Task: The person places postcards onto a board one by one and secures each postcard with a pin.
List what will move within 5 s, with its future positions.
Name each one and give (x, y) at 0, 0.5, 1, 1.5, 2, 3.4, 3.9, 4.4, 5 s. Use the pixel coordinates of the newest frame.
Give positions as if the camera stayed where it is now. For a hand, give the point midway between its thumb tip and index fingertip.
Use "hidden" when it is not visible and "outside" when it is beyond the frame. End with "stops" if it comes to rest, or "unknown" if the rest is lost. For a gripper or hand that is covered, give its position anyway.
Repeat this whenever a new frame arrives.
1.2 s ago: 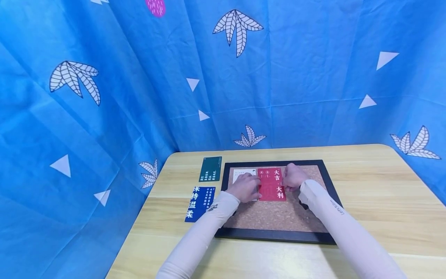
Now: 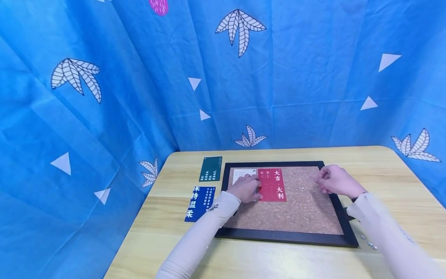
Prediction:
small metal pushpin: (363, 237) (363, 237) (363, 237) hidden hidden (361, 228) (356, 222) (348, 207) (334, 192)
right hand: (315, 183) (344, 199) (360, 219) (358, 234) (360, 236) (360, 232) (355, 224) (347, 209) (333, 195)

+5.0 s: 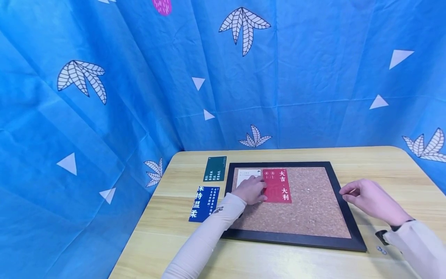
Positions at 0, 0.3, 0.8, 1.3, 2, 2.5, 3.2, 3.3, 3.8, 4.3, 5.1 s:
small metal pushpin: (341, 195) (335, 188) (329, 180) (320, 173) (308, 168) (302, 166) (293, 165) (292, 165) (288, 167) (285, 169) (282, 169)
right hand: (340, 197) (335, 191) (327, 183) (318, 175) (306, 170) (300, 168) (291, 167) (290, 167) (286, 170) (285, 171) (281, 171)

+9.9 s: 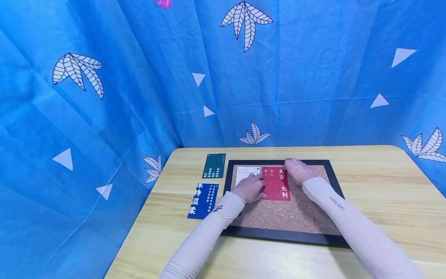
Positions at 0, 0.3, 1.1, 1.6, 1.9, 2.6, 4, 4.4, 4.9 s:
right hand: (284, 173) (285, 173) (285, 173) (285, 174) (283, 174) (283, 173) (334, 184) (338, 191) (340, 193)

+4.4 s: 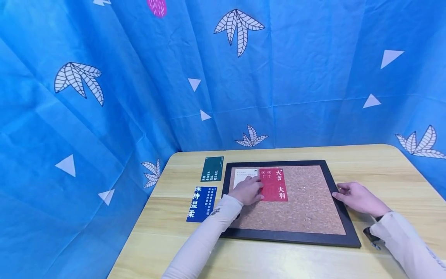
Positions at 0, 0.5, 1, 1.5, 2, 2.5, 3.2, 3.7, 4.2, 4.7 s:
left hand: (262, 194) (262, 194) (261, 191) (231, 176) (205, 179) (188, 186) (195, 200) (192, 197) (189, 199) (186, 193)

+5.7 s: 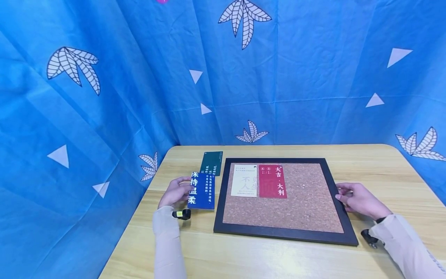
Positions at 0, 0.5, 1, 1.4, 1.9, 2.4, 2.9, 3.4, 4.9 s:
blue postcard with white characters: (201, 190) (205, 188) (213, 187) (218, 183) (226, 183) (236, 183) (246, 183) (255, 183) (278, 181)
left hand: (189, 184) (192, 181) (199, 181) (203, 176) (212, 176) (224, 175) (233, 176) (242, 176) (265, 176)

